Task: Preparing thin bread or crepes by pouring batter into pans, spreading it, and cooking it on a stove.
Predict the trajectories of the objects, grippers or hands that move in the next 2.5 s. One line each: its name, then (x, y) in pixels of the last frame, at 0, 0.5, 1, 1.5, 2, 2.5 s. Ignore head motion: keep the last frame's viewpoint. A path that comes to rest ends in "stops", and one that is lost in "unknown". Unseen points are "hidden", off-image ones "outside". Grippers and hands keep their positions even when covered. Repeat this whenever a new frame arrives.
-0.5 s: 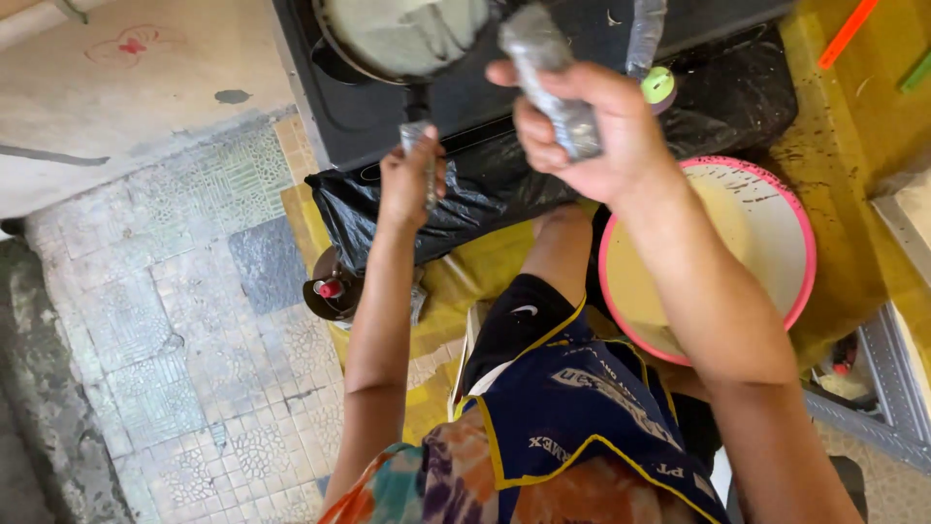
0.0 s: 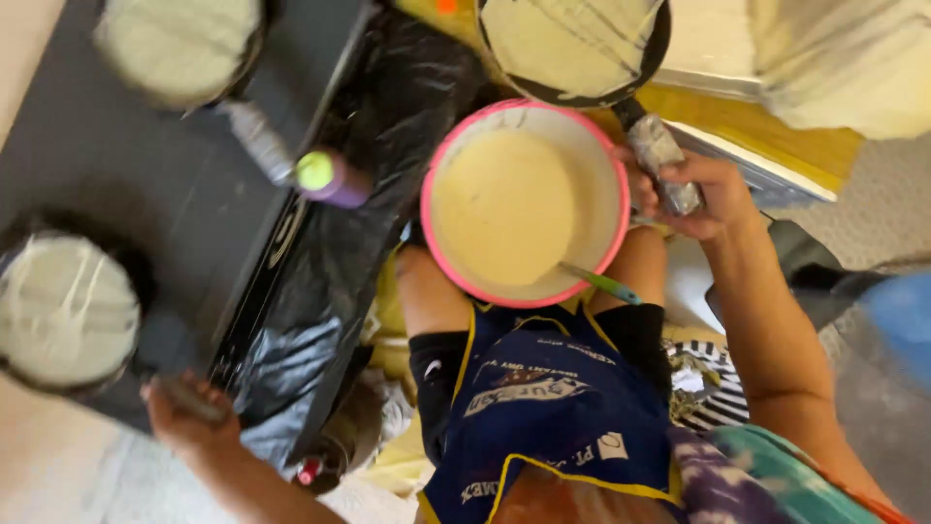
black frying pan with wrapped handle: (573, 36) (451, 107) (347, 167) (256, 219) (319, 271) (530, 245)
purple squeeze bottle with green cap: (335, 179) (335, 179) (335, 179) (367, 167) (405, 154) (613, 282)
thin crepe with chocolate drizzle: (570, 39) (849, 50) stops

